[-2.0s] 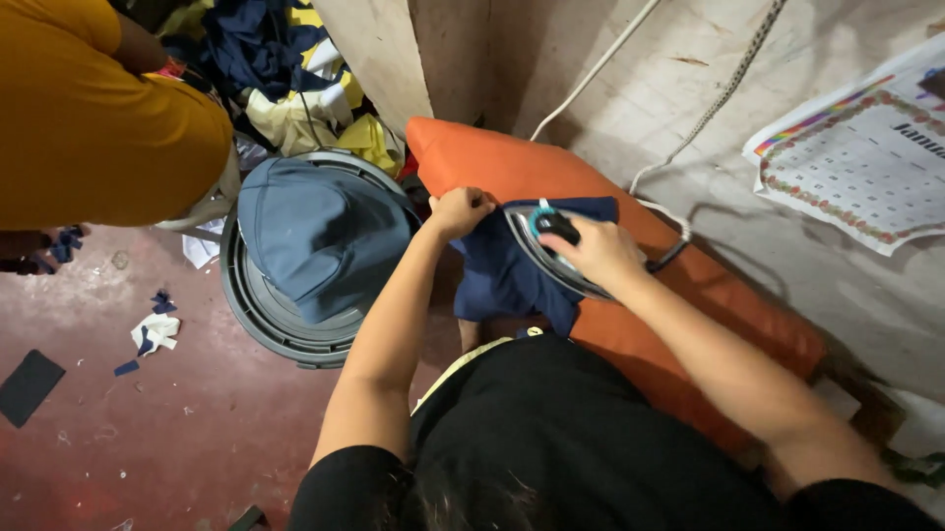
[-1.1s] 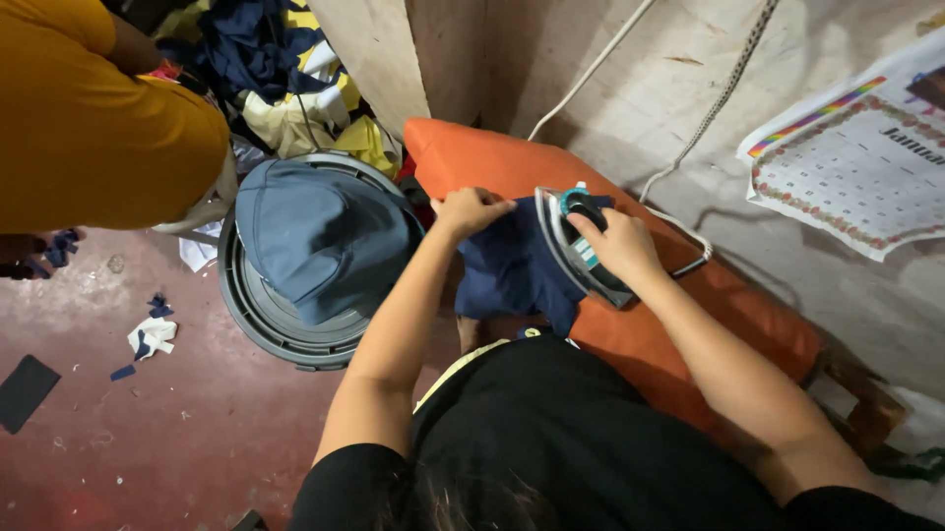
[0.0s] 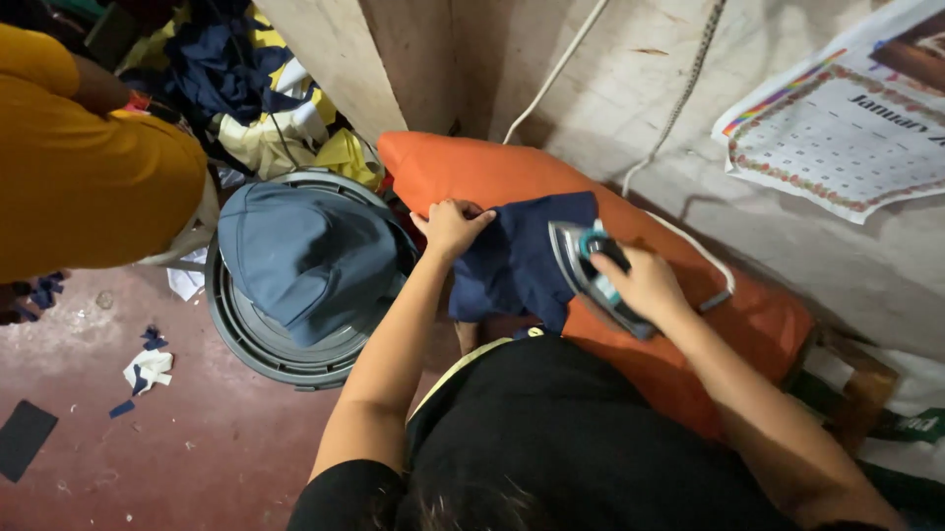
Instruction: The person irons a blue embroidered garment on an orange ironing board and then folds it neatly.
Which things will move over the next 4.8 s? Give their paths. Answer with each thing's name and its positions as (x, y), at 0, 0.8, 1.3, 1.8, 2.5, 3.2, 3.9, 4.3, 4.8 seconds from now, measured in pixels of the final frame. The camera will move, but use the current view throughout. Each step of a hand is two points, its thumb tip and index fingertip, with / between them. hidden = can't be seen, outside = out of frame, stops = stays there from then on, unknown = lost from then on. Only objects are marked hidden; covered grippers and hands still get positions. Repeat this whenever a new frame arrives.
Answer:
steam iron with black and teal handle: (600, 276) (563, 264) (549, 255) (540, 247) (560, 236) (595, 254) (581, 275) (545, 220) (623, 291)
navy blue embroidered garment: (520, 258) (507, 264) (503, 268) (504, 269) (510, 260) (513, 257) (510, 259) (504, 267) (523, 258)
right hand: (593, 259)/(607, 265) (545, 255)/(576, 258) (533, 245)/(564, 245) (522, 235)/(555, 240) (548, 208)/(574, 221) (585, 227)/(602, 240) (567, 266)/(595, 267) (531, 191)/(560, 202) (624, 268)/(640, 285)

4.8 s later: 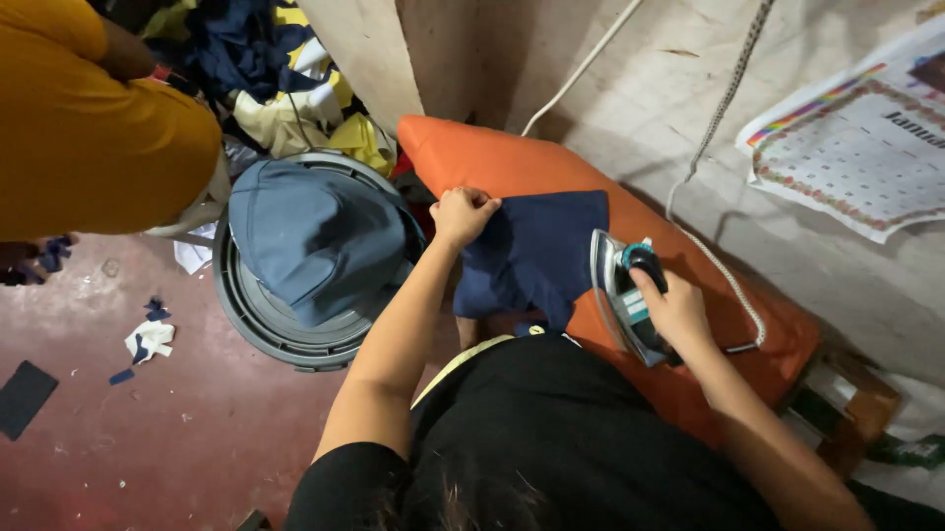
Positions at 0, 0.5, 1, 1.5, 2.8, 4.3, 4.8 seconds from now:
steam iron with black and teal handle: (631, 295) (596, 245) (562, 214) (629, 291) (616, 235) (827, 427) (827, 427)
navy blue embroidered garment: (532, 255) (522, 258) (513, 261) (530, 253) (528, 256) hidden (526, 137)
right hand: (633, 272)/(647, 290) (587, 222)/(609, 236) (550, 179)/(575, 198) (631, 266)/(643, 285) (618, 191)/(629, 213) (672, 425)/(742, 320) (826, 285)/(828, 262)

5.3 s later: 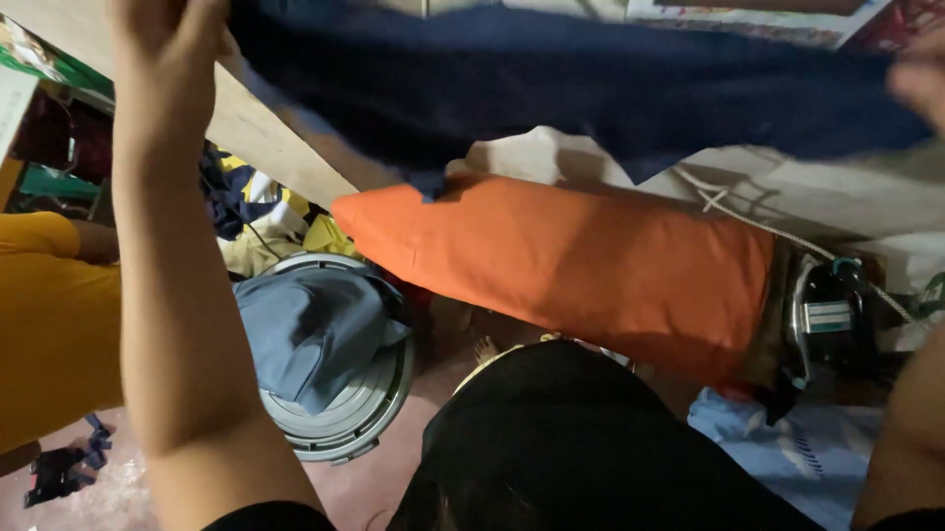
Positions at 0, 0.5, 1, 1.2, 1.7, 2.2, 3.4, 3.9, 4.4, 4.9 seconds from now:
navy blue embroidered garment: (546, 89) (529, 256) (526, 253) (523, 248) (523, 253) (526, 250) (517, 243) (530, 202) (510, 245) (508, 240)
left hand: (223, 9)/(199, 57) (397, 279)/(395, 280) (395, 269)/(390, 275) (386, 273)/(361, 269) (441, 235)/(425, 233) (443, 230)/(432, 231) (389, 270)/(387, 276) (360, 200)/(364, 204) (418, 263)/(399, 233) (556, 322)/(541, 310)
right hand: (875, 117)/(886, 117) (656, 311)/(663, 308) (647, 295)/(663, 291) (645, 288)/(669, 281) (663, 249)/(682, 246) (664, 235)/(682, 234) (636, 326)/(646, 315) (712, 232)/(732, 224) (644, 323)/(668, 298) (615, 338)/(623, 325)

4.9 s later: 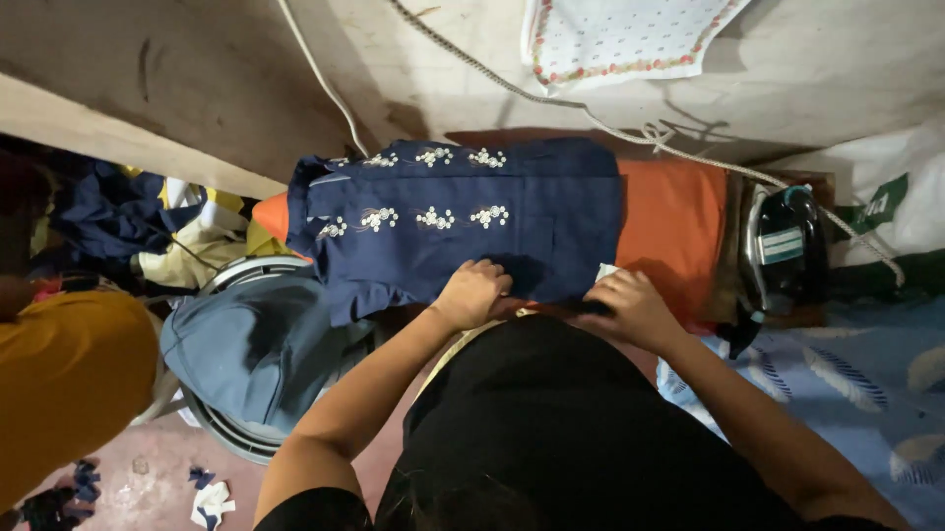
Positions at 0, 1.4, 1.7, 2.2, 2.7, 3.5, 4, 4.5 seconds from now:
steam iron with black and teal handle: (787, 248) (585, 212) (593, 207) (654, 216) (628, 215) (575, 221) (580, 218) (559, 226)
left hand: (522, 303)/(504, 292) (405, 222)/(370, 196) (405, 219)/(369, 193) (403, 224)/(364, 200) (445, 216)/(420, 182) (383, 213)/(351, 187) stops
right hand: (582, 313)/(588, 297) (578, 192)/(604, 196) (584, 181)/(614, 192) (641, 184)/(664, 197) (625, 194)/(656, 208) (571, 201)/(602, 205) (574, 190)/(607, 203) (561, 224)/(591, 207)

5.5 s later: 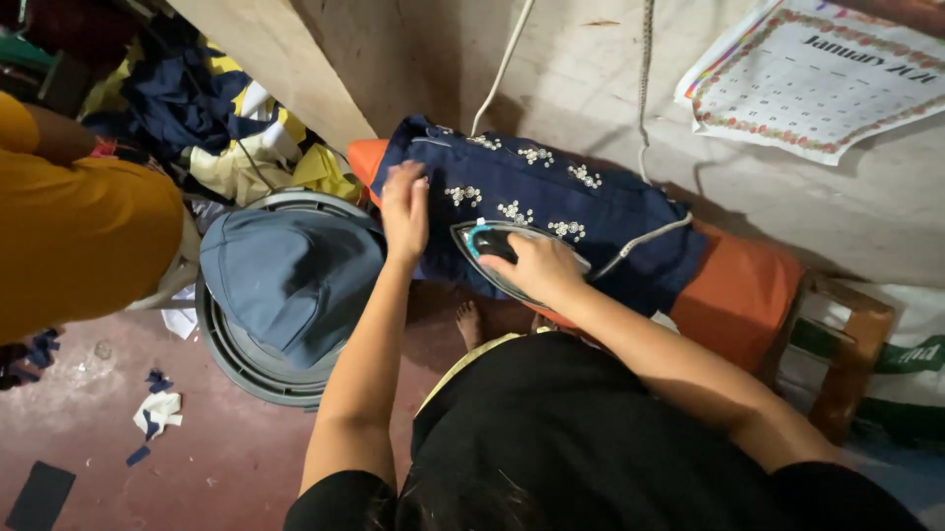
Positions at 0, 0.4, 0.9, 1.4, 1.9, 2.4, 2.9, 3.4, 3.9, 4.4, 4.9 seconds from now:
steam iron with black and teal handle: (512, 258) (537, 273) (578, 291) (556, 289) (574, 301) (581, 296) (556, 253) (506, 223) (609, 258) (677, 278) (653, 228)
left hand: (418, 181)/(420, 163) (448, 275)/(402, 248) (385, 262)/(406, 262) (464, 278)/(464, 288) (461, 278)/(460, 293) (461, 274)/(459, 291) (483, 278)/(472, 289) (460, 203)/(444, 175) (457, 198)/(438, 165) stops
right hand: (487, 262)/(520, 256) (522, 271)/(549, 271) (566, 296)/(598, 291) (542, 305)/(570, 288) (556, 327)/(587, 309) (569, 299)/(602, 296) (548, 244)/(577, 246) (491, 212)/(524, 213) (604, 248)/(626, 246) (674, 266)/(701, 271) (650, 203)/(672, 221)

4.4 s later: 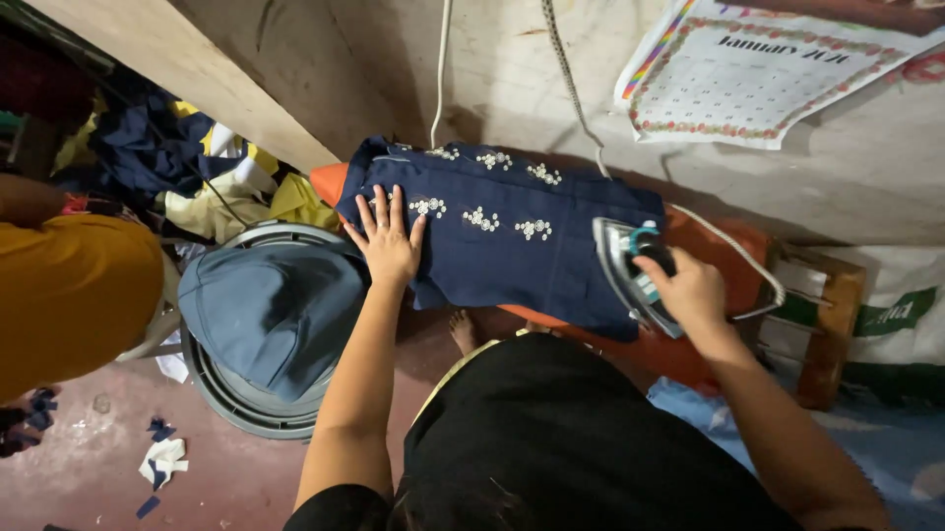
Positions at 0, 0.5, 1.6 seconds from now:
steam iron with black and teal handle: (641, 273) (611, 227) (664, 234)
right hand: (636, 262)/(663, 263) (604, 203)/(629, 217) (669, 200)/(689, 221)

